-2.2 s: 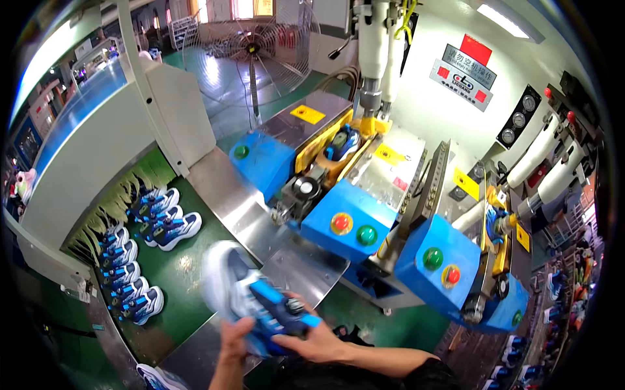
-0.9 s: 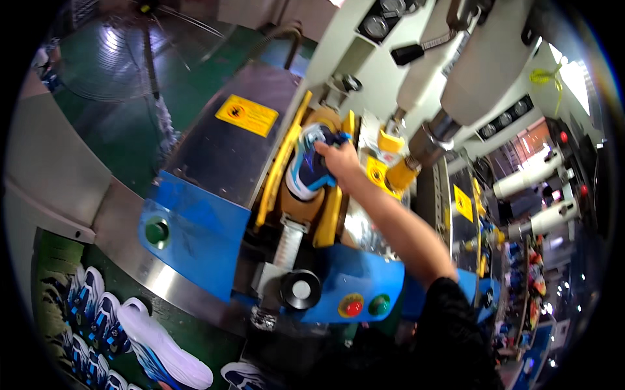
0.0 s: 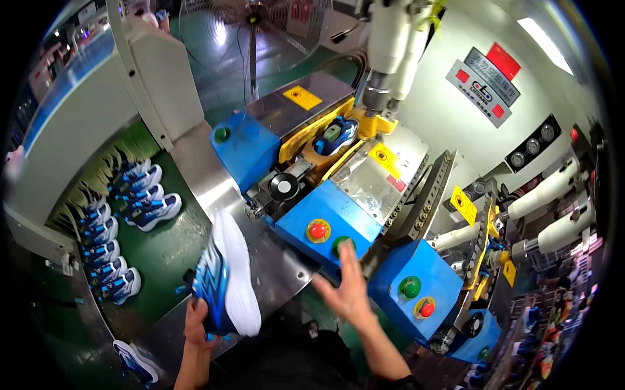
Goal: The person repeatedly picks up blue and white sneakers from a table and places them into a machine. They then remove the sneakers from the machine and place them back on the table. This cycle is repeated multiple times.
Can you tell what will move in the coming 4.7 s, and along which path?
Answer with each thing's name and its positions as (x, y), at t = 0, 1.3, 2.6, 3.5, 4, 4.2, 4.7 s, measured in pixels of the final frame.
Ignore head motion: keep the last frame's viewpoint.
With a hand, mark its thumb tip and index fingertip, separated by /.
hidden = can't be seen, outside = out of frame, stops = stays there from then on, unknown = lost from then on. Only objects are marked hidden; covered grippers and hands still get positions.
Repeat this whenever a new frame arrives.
blue and white sneaker: (121, 287) (121, 287) (121, 287) (162, 385) hidden hidden outside
left hand: (199, 299)/(203, 285) outside (125, 307)/(123, 303) outside/(171, 386) outside outside/(445, 384) outside
right hand: (315, 280)/(346, 244) outside (120, 294)/(121, 267) outside unknown

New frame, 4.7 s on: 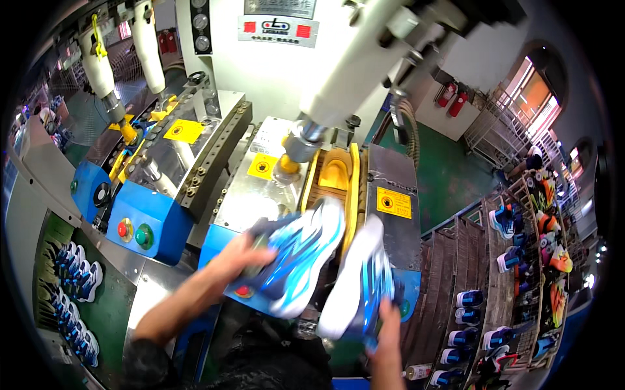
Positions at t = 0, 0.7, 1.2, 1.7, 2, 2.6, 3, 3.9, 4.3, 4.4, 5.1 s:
blue and white sneaker: (132, 151) (132, 151) (132, 151) (132, 151) (132, 151) (132, 151) (132, 151) (153, 155) (88, 219) (80, 244) (85, 265)
blue and white sneaker: (361, 285) (317, 191) (319, 185) (319, 185) (319, 185) (319, 185) (319, 185) (319, 185) hidden hidden hidden
blue and white sneaker: (293, 258) (175, 339) (185, 327) (134, 334) (134, 328) stops
blue and white sneaker: (90, 283) (90, 283) (90, 283) (90, 283) (90, 283) (96, 309) (86, 361) (149, 245) (155, 159) (165, 156) (148, 158)
left hand: (271, 256)/(269, 233) (161, 351)/(168, 347) (170, 326)/(173, 318) (148, 338)/(131, 336) (138, 340)/(134, 330) (128, 375)/(128, 374) unknown
right hand: (378, 296)/(370, 291) (314, 191)/(336, 180) (177, 253)/(180, 229) (162, 361)/(160, 358) (135, 329)/(131, 317) (87, 322)/(82, 306) (77, 359)/(63, 331) (131, 270)/(141, 260) (146, 145)/(147, 150) (155, 141)/(162, 142) (126, 199)/(132, 170)

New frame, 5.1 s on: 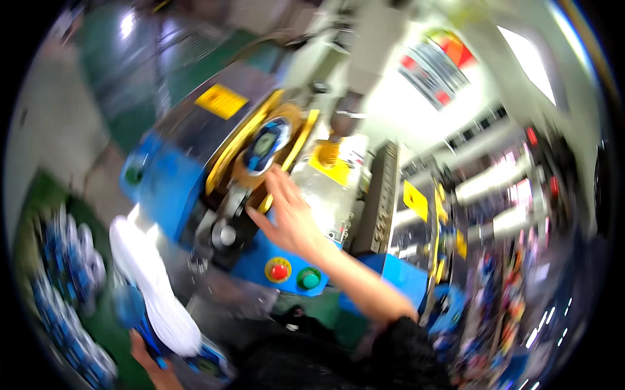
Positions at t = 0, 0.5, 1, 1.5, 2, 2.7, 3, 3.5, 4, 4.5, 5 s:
blue and white sneaker: (151, 291) (280, 361) outside outside hidden hidden hidden hidden hidden hidden hidden
blue and white sneaker: (429, 244) (429, 244) (429, 244) (429, 244) (429, 244) (429, 244) (429, 244) (429, 244) (429, 244) (429, 244) (416, 243)
blue and white sneaker: (208, 361) (208, 361) (208, 361) outside outside hidden hidden hidden hidden hidden hidden
blue and white sneaker: (103, 374) (103, 374) (103, 374) (103, 374) (103, 374) (103, 374) (103, 374) outside outside (432, 334) (429, 334)
left hand: (135, 334)/(138, 317) outside/(248, 372) outside outside outside outside outside (144, 389)/outside outside (412, 336)/(402, 311) (424, 240)/(416, 223)
right hand: (253, 209)/(273, 173) (280, 360)/(252, 343) (227, 370)/(236, 341) outside unknown

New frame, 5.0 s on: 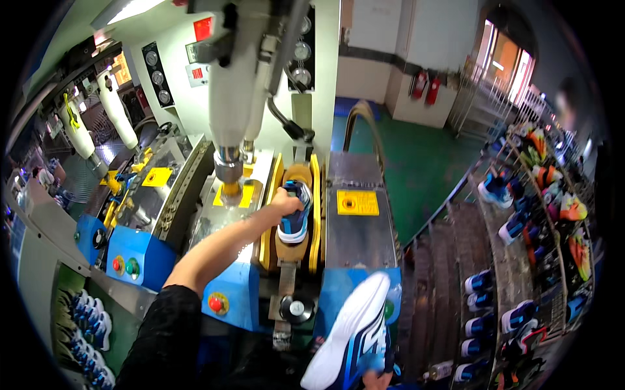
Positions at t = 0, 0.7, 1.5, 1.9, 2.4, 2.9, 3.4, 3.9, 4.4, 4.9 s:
blue and white sneaker: (295, 210) (166, 361) (182, 343) (130, 377) (147, 364) stops
blue and white sneaker: (135, 189) (135, 189) (135, 189) (135, 189) (135, 189) (135, 189) (135, 189) (135, 189) (169, 200) (102, 313)
blue and white sneaker: (353, 336) (290, 201) (308, 218) (308, 218) (308, 218) (308, 218) (308, 218) (308, 218) hidden hidden
blue and white sneaker: (101, 330) (101, 330) (101, 330) (101, 330) (101, 330) (88, 306) hidden (109, 338) (95, 278) (132, 198)
left hand: (306, 200)/(296, 187) (158, 370)/(166, 367) (167, 346)/(175, 344) (137, 384)/(133, 374) (147, 376)/(141, 368) (112, 380)/(110, 380) unknown
right hand: (374, 369)/(375, 359) (287, 201)/(307, 189) (179, 280)/(180, 256) (165, 386)/(160, 380) (132, 367)/(129, 355) (88, 302)/(91, 298) unknown

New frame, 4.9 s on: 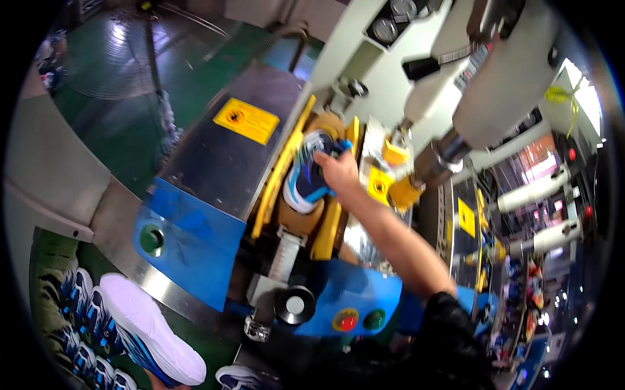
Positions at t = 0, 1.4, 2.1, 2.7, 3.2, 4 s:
blue and white sneaker: (244, 378) (244, 378) outside hidden hidden hidden
blue and white sneaker: (151, 331) outside outside hidden hidden hidden
blue and white sneaker: (312, 173) outside hidden hidden hidden hidden
left hand: (142, 364)/(140, 343) outside unknown
right hand: (318, 155)/(330, 155) outside outside unknown

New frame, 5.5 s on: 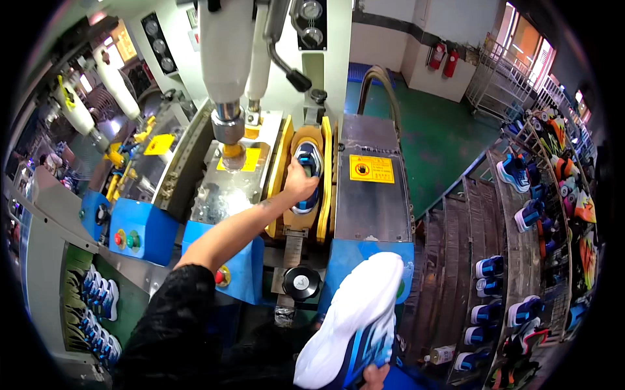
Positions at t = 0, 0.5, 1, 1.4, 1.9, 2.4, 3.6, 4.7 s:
blue and white sneaker: (307, 175) (201, 276) (164, 342) (178, 314) (156, 326) (167, 327) hidden (109, 353)
blue and white sneaker: (353, 327) (321, 218) (306, 172) (287, 165) (241, 176) hidden hidden hidden
blue and white sneaker: (107, 299) (107, 299) (107, 299) (107, 299) (107, 299) (107, 299) (134, 369) (128, 389)
left hand: (311, 180)/(292, 158) (186, 305)/(195, 265) (168, 348)/(175, 345) (173, 329)/(180, 324) (163, 340)/(169, 331) (176, 327)/(161, 327) (120, 375)/(127, 365) outside/(139, 388)
right hand: (367, 366)/(374, 341) (343, 205)/(336, 205) (303, 169)/(323, 152) (280, 184)/(293, 164) (168, 295)/(164, 281) (174, 319)/(179, 317) (115, 363)/(106, 371) outside/(122, 379)

